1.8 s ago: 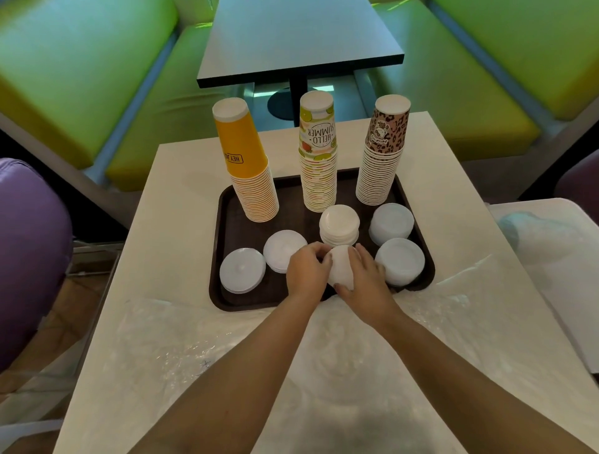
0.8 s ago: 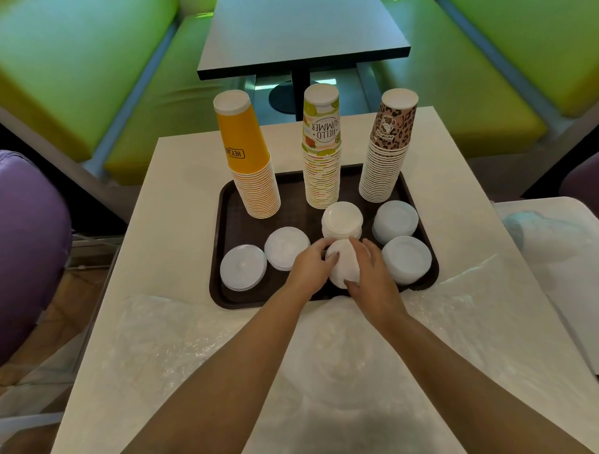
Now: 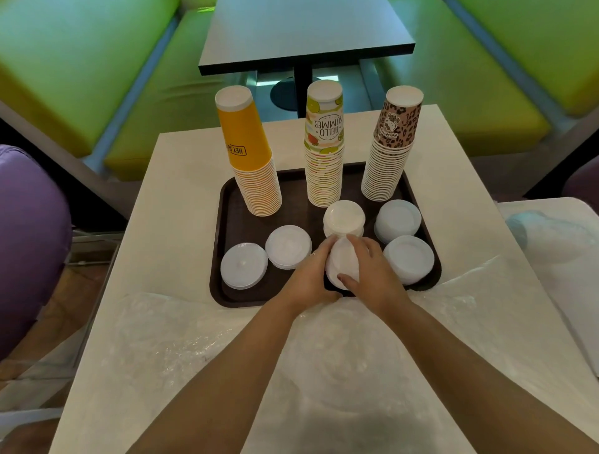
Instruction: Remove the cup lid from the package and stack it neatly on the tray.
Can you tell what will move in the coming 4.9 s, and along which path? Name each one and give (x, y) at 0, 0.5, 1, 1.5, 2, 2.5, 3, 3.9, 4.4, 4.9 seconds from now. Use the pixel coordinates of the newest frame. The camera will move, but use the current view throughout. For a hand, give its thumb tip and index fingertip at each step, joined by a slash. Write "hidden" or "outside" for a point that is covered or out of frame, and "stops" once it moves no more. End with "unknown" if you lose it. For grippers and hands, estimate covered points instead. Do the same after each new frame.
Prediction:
clear plastic bag: (343, 365) (343, 365) (343, 365) (343, 365) (343, 365) (343, 365) (343, 365) (343, 365) (343, 365) (352, 338)
left hand: (346, 294)/(339, 237) (349, 282)/(340, 238) (349, 280)/(338, 242) (348, 279)/(338, 242) (351, 281)/(338, 238) (353, 282)/(336, 239) (350, 267)/(334, 235) (352, 271)/(334, 234) (383, 333)/(364, 321) (348, 330)/(355, 339)
right hand: (335, 271)/(349, 229) (333, 271)/(353, 229) (332, 271)/(352, 227) (330, 267)/(352, 225) (332, 269)/(354, 226) (334, 272)/(358, 226) (340, 259)/(360, 228) (352, 251)/(363, 225) (363, 269)/(365, 246) (368, 330)/(386, 284)

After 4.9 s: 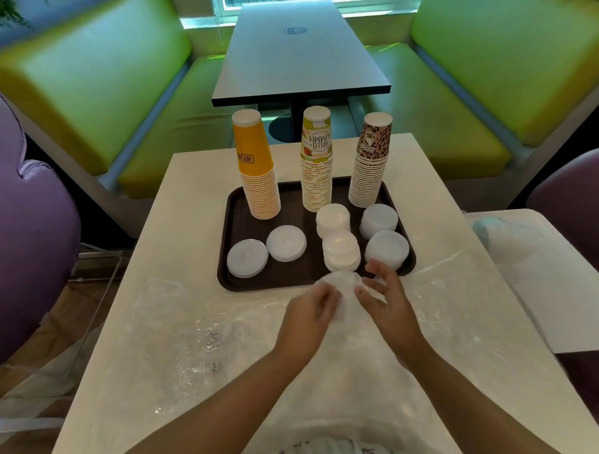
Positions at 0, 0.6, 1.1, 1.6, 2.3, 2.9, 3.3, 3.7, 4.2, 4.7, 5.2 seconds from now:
clear plastic bag: (342, 318) (323, 281) (336, 285) (323, 312) (316, 359) (306, 356) (322, 360) (318, 359) (314, 365) (312, 361) (359, 381)
left hand: (336, 292)/(342, 300) (248, 229)/(262, 224) (292, 269)/(306, 272) (295, 271)/(308, 275) (238, 367)/(231, 365) (294, 327)/(284, 300) (288, 331)/(275, 305) (284, 342)/(276, 301) (276, 330)/(269, 305) (262, 330)/(258, 317) (378, 246)/(374, 244)
right hand: (352, 288)/(367, 259) (388, 254)/(379, 260) (388, 257)/(380, 253) (344, 291)/(351, 264) (390, 324)/(368, 309) (293, 333)/(306, 317) (354, 341)/(377, 310) (263, 342)/(272, 314) (335, 316)/(351, 285) (363, 315)/(382, 287) (427, 264)/(423, 263)

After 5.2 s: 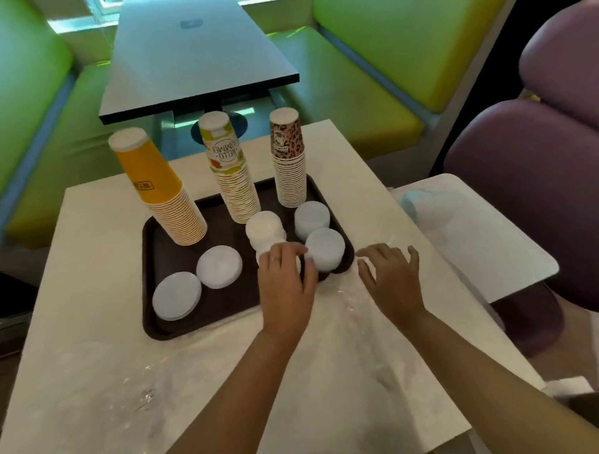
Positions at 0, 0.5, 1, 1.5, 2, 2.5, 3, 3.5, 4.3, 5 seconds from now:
clear plastic lid package bag: (432, 213) (432, 213) (436, 202) (436, 195) (454, 180) (339, 280) (287, 337) (287, 332) (289, 344) (280, 347)
left hand: (308, 255)/(305, 252) (426, 193)/(411, 172) (439, 185)/(404, 182) (433, 184)/(411, 187) (436, 160)/(432, 173) (332, 283)/(320, 260) (294, 349)/(276, 317) (263, 328)/(259, 337) (251, 326)/(254, 334) (279, 328)/(268, 324)
right hand: (362, 258)/(360, 256) (449, 207)/(448, 204) (427, 208)/(454, 185) (435, 194)/(451, 178) (471, 168)/(467, 161) (335, 314)/(343, 252) (296, 349)/(288, 311) (309, 324)/(314, 321) (312, 329)/(304, 321) (296, 307)/(301, 303)

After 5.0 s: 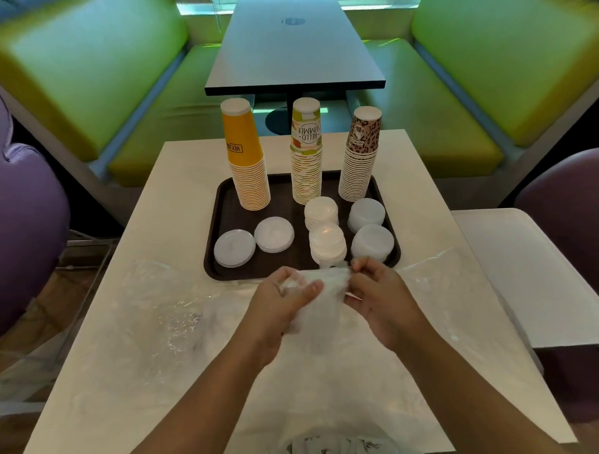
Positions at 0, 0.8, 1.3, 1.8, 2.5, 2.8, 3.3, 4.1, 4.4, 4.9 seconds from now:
clear plastic lid package bag: (320, 304) (292, 313) (275, 312) (257, 305) (272, 325) (275, 325) (272, 326) (259, 331) stops
stack of translucent white cup lids: hidden hidden hidden hidden (273, 319) (275, 317) (272, 310) (256, 311) (252, 309) (243, 291)
left hand: (327, 284)/(314, 283) (270, 285)/(277, 300) (244, 285)/(250, 288) (258, 284)/(251, 283) (248, 301)/(261, 293) (249, 314)/(249, 286) (280, 314)/(257, 280) (238, 298)/(233, 283) (234, 296)/(228, 285) (230, 279)/(229, 269)
right hand: (341, 277)/(348, 272) (330, 312)/(319, 297) (304, 332)/(301, 287) (259, 320)/(249, 309) (270, 346)/(268, 284) (270, 346)/(275, 281) (272, 338)/(276, 277) (261, 340)/(261, 281) (259, 337)/(257, 280) (250, 319)/(259, 280)

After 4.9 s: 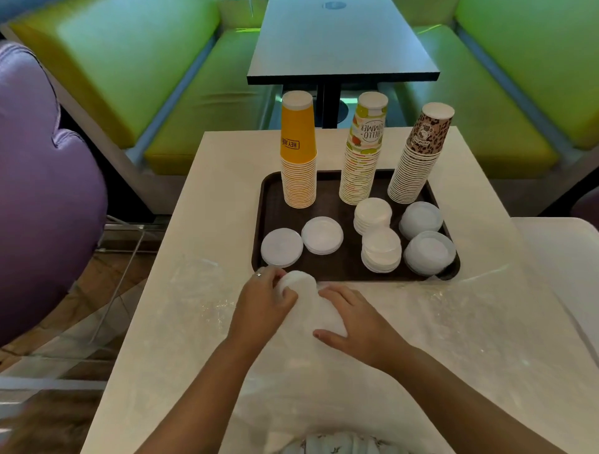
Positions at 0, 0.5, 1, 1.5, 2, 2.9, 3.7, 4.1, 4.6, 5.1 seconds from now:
clear plastic lid package bag: (314, 342) (337, 349) stops
stack of translucent white cup lids: (301, 298) (303, 269) (332, 275) (328, 267) (329, 262) (331, 269) (333, 225) (327, 237) (317, 228) (304, 221)
short stack of white cup lids: hidden hidden hidden hidden hidden (290, 235) (289, 250) (291, 254) (296, 257) (310, 259)
low pile of white cup lids: (322, 235) (322, 235) (322, 235) (322, 235) (322, 235) (322, 235) (322, 235) (322, 235) (316, 231) (304, 225)
left hand: (288, 284)/(286, 273) (306, 268)/(293, 253) (344, 300)/(341, 237) (336, 281)/(329, 230) (337, 273)/(326, 229) (311, 245)/(290, 211) (310, 263)/(290, 226) (309, 263)/(289, 229) (311, 260)/(285, 231) (306, 258)/(291, 245)
right hand: (310, 327)/(315, 286) (319, 277)/(325, 250) (343, 247)/(323, 251) (336, 238)/(320, 250) (338, 239)/(322, 244) (331, 251)/(334, 242) (335, 201)/(323, 193) (325, 217)/(316, 205) (315, 245)/(310, 200) (310, 220)/(311, 197)

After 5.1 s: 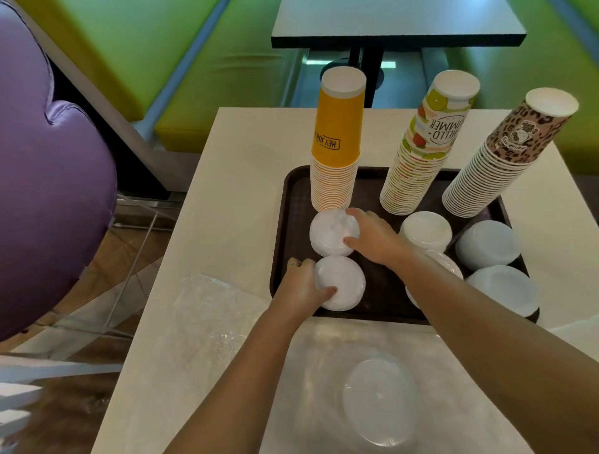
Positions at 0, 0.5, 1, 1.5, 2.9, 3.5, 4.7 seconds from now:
stack of translucent white cup lids: (334, 231) (336, 235) (339, 242) stops
short stack of white cup lids: (379, 401) (379, 401) (379, 401) (397, 419) (339, 283) (340, 277) (338, 282)
short stack of white cup lids: hidden hidden hidden hidden (397, 422) (410, 391) (342, 218)
left hand: (336, 286)/(318, 264) (355, 280)/(353, 267) (405, 437)/(383, 356) outside/(388, 364) (362, 309)/(314, 249) (364, 302)/(320, 242) (327, 218)/(323, 204)
right hand: (343, 236)/(346, 204) (349, 248)/(349, 208) (381, 376)/(383, 349) (396, 360)/(393, 352) (380, 395)/(391, 373) (406, 358)/(403, 346) (359, 210)/(369, 195)

